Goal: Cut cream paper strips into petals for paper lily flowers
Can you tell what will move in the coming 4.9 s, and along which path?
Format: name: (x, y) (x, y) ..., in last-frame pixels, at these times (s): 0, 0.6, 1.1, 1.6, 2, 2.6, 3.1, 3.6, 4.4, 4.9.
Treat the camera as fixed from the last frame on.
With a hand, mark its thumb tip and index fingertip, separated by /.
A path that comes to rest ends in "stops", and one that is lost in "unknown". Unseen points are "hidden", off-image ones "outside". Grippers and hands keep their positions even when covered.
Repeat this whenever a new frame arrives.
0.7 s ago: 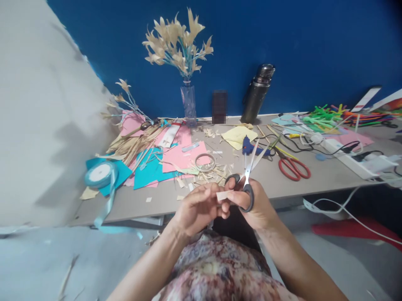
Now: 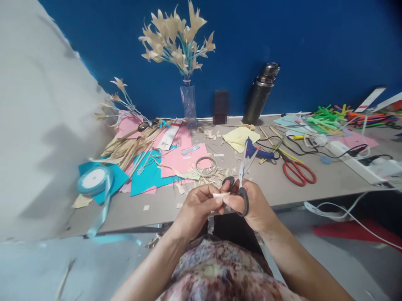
black-handled scissors: (241, 179) (232, 165) (240, 173) (219, 195) (218, 198) (242, 178) (244, 178) (217, 204) (214, 206) (227, 192)
short cream paper strip: (220, 196) (213, 185) (214, 175) (208, 180) (207, 182) (215, 197) (217, 187) (205, 184) (202, 183) (226, 186)
left hand: (225, 199)/(219, 203) (217, 185)/(213, 189) (217, 177)/(215, 181) (210, 182)/(207, 186) (211, 184)/(207, 188) (216, 196)/(210, 197) (215, 185)/(211, 189) (205, 180)/(200, 183) (204, 180)/(199, 184) (225, 185)/(220, 192)
right hand: (220, 197)/(223, 193) (217, 182)/(220, 180) (218, 180)/(223, 180) (222, 207)/(223, 221) (215, 215)/(225, 227) (220, 198)/(223, 191) (221, 187)/(224, 187) (209, 225)/(218, 229) (208, 223)/(219, 233) (225, 207)/(222, 212)

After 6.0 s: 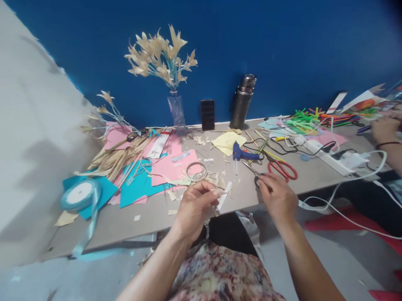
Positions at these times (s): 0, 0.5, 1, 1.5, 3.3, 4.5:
short cream paper strip: (217, 193) (219, 188) (216, 202) (210, 198) hidden hidden
left hand: (222, 191)/(215, 194) (216, 183)/(218, 191) (215, 196)/(212, 202) (214, 200)/(213, 203) (125, 272)/(130, 271) (178, 177)/(180, 172)
right hand: (262, 180)/(259, 176) (225, 188)/(225, 186) (219, 202)/(221, 197) (217, 202)/(227, 199) (240, 187)/(240, 191) (219, 183)/(216, 180)

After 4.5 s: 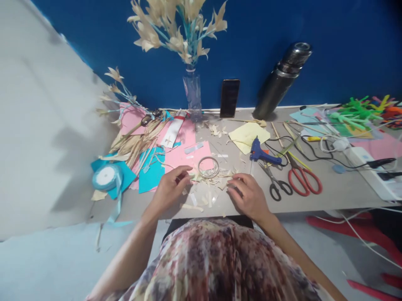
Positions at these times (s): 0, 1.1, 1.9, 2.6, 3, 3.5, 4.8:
long cream paper strip: hidden (208, 190) (222, 198) (225, 196) (226, 202) (227, 219) (228, 211)
left hand: (190, 177)/(193, 171) (204, 185)/(203, 190) (227, 198)/(222, 200) (229, 195)/(222, 198) (213, 197)/(223, 201) (210, 219)/(223, 221) (220, 226)/(221, 220)
right hand: (231, 187)/(228, 183) (218, 188)/(217, 191) (225, 198)/(228, 209) (228, 196)/(228, 203) (234, 200)/(237, 208) (235, 217)/(238, 223) (237, 210)/(238, 217)

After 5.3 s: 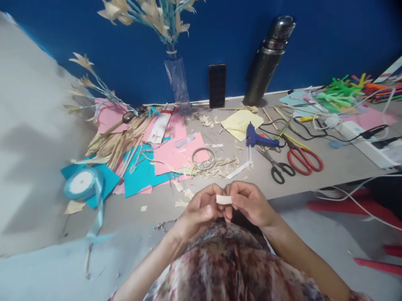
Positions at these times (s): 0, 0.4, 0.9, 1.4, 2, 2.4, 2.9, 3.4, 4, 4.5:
black-handled scissors: (274, 163) (274, 163) (274, 163) (274, 163) (277, 171) (261, 204) (245, 205) (268, 189) (262, 186) (237, 193)
long cream paper strip: (224, 200) (223, 202) (222, 201) (225, 188) (231, 174) (233, 175) (232, 184) (237, 193) (233, 189) (219, 178)
left hand: (216, 210)/(223, 204) (209, 201)/(220, 206) (226, 200)/(222, 204) (220, 188)/(217, 192) (224, 177)/(221, 182) (227, 177)/(222, 182) (230, 184)/(224, 189) (238, 194)/(233, 195) (236, 192)/(232, 196) (222, 181)/(216, 186)
right hand: (234, 196)/(238, 205) (232, 199)/(236, 208) (226, 202)/(232, 199) (255, 174)/(252, 174) (285, 178)/(288, 178) (268, 231)/(252, 223) (240, 224)/(243, 224) (247, 206)/(245, 196) (236, 192)/(240, 191) (228, 209)/(228, 208)

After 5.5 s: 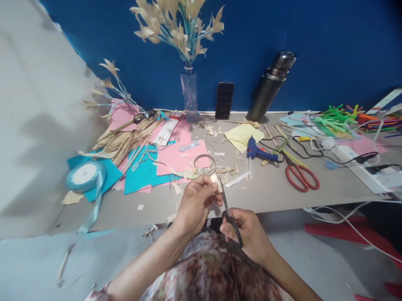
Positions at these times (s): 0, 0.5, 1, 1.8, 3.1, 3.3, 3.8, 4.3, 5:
black-handled scissors: (227, 212) (258, 195) (260, 181) (226, 202) (261, 194) (259, 194) (239, 182) (219, 196) (220, 199)
long cream paper strip: (215, 181) (228, 193) (227, 192) (222, 183) (230, 209) (225, 198) (214, 182) (211, 177) (212, 177)
left hand: (221, 185)/(213, 190) (230, 196)/(227, 198) (229, 194)/(223, 199) (223, 183)/(218, 192) (228, 205)/(226, 215) (232, 204)/(230, 203) (221, 185)/(217, 188) (214, 181)/(209, 184) (215, 181)/(211, 185)
right hand: (216, 228)/(228, 234) (234, 200)/(238, 197) (241, 195)/(240, 196) (219, 216)/(223, 226) (236, 205)/(240, 201) (232, 197)/(237, 197) (219, 198)/(223, 196) (216, 213)/(218, 223) (215, 215)/(218, 224)

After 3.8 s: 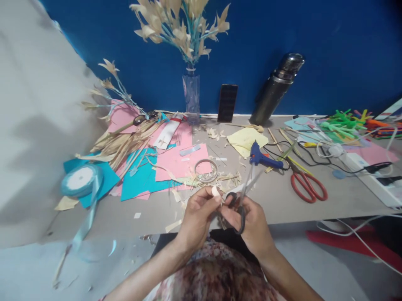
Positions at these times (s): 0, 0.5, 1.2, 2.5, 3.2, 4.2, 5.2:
black-handled scissors: (242, 192) (222, 209) (222, 211) (223, 218) (225, 221) (232, 230) (228, 232)
long cream paper strip: (216, 192) (213, 188) (214, 187) (214, 191) (212, 194) (209, 205) (207, 208)
left hand: (224, 197)/(219, 199) (216, 192)/(211, 195) (218, 191)/(213, 195) (216, 196)/(211, 201) (214, 197)/(209, 203) (208, 203)/(202, 189) (210, 204)/(204, 189)
right hand: (221, 210)/(226, 208) (218, 230)/(219, 238) (217, 231)/(220, 239) (216, 238)/(223, 244) (218, 244)/(228, 251) (244, 261)/(245, 272) (228, 273)/(244, 273)

